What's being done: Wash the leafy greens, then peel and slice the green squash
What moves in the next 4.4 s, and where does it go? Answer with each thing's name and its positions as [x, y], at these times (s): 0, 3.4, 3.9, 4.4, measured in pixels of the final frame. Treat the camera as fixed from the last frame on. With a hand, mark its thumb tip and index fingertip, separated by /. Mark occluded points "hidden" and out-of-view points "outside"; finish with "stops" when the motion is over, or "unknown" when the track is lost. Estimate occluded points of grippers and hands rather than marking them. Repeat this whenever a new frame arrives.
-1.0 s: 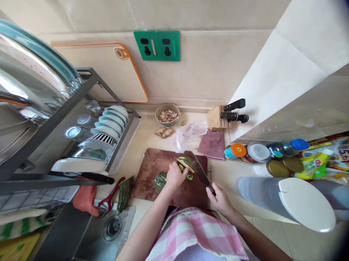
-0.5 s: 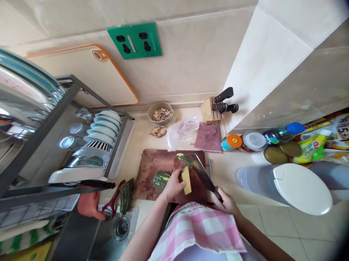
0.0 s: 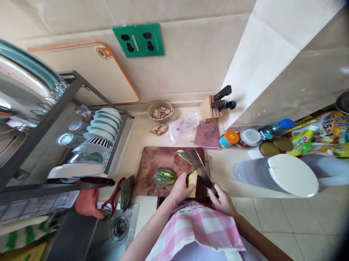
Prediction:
cleaver with black handle: [201, 170] hidden outside outside

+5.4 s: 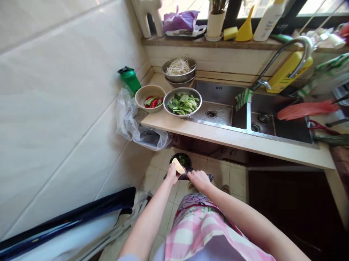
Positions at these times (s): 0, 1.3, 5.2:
cleaver with black handle: [185, 176] outside [179, 190]
green squash piece: [178, 167] outside hidden
green squash piece: hidden outside [181, 186]
left hand: [175, 163]/[178, 162] outside [189, 183]/[193, 184]
right hand: [192, 178]/[191, 177] outside [205, 193]/[196, 184]

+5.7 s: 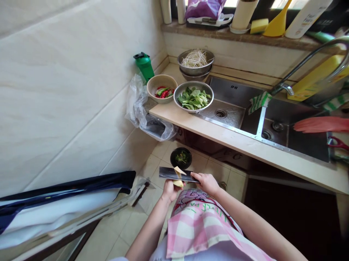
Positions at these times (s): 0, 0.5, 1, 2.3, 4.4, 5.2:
cleaver with black handle: [177, 175] [181, 165] [271, 196] outside [231, 191] [189, 183]
green squash piece: [174, 177] [170, 177] [237, 181] outside stops
green squash piece: hidden hidden outside outside hidden [190, 172]
right hand: [198, 182]/[191, 174] [195, 176]/[191, 170] [273, 219]/[265, 211] outside [261, 200]/[252, 186] [214, 183]/[205, 176]

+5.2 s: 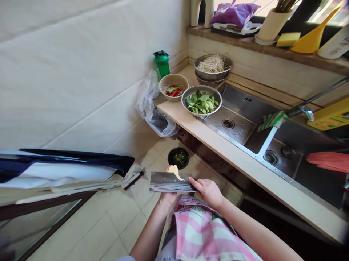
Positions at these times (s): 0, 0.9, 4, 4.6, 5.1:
cleaver with black handle: [172, 183] [171, 171] [311, 250] [184, 187] [173, 181]
green squash piece: [173, 173] [172, 165] outside hidden hidden
green squash piece: hidden hidden [283, 208] [188, 172] [179, 170]
left hand: [169, 169]/[172, 163] [171, 163]/[171, 161] [283, 197]/[294, 212] [186, 167]/[195, 177] [180, 167]/[185, 167]
right hand: [197, 191]/[189, 180] [194, 176]/[187, 166] outside [211, 203]/[202, 189] [198, 188]/[190, 177]

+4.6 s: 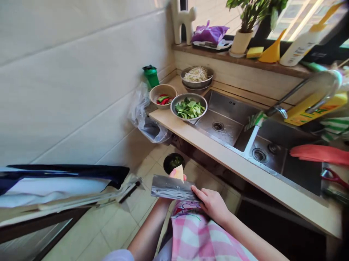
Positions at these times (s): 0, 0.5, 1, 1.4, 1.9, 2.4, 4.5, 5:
cleaver with black handle: [174, 189] [165, 184] [162, 178] [161, 179] [161, 175] [165, 172] [163, 185] [161, 183]
green squash piece: [178, 174] [170, 173] [167, 171] [165, 173] [163, 174] [163, 175] [162, 170] [161, 171]
left hand: [177, 169]/[184, 178] [171, 170]/[176, 170] [164, 169]/[170, 171] [164, 171]/[168, 173] [161, 171]/[163, 172] [161, 170]/[164, 168] [157, 171]/[163, 169] unknown
right hand: [201, 201]/[192, 189] [189, 189]/[181, 179] [186, 185]/[178, 176] [184, 183]/[177, 175] [181, 181]/[175, 173] [182, 178]/[177, 172] [187, 186]/[180, 178] [184, 183]/[177, 177]

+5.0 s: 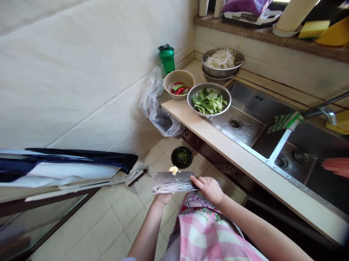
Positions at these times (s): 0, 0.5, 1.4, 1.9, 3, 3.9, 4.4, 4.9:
cleaver with black handle: [174, 183] [172, 180] [183, 171] [285, 233] outside outside outside outside
green squash piece: [175, 170] [173, 170] [174, 154] hidden outside outside outside outside
right hand: [199, 186]/[191, 178] [198, 182]/[190, 174] [199, 173]/[194, 168] outside/[281, 252] outside outside outside outside

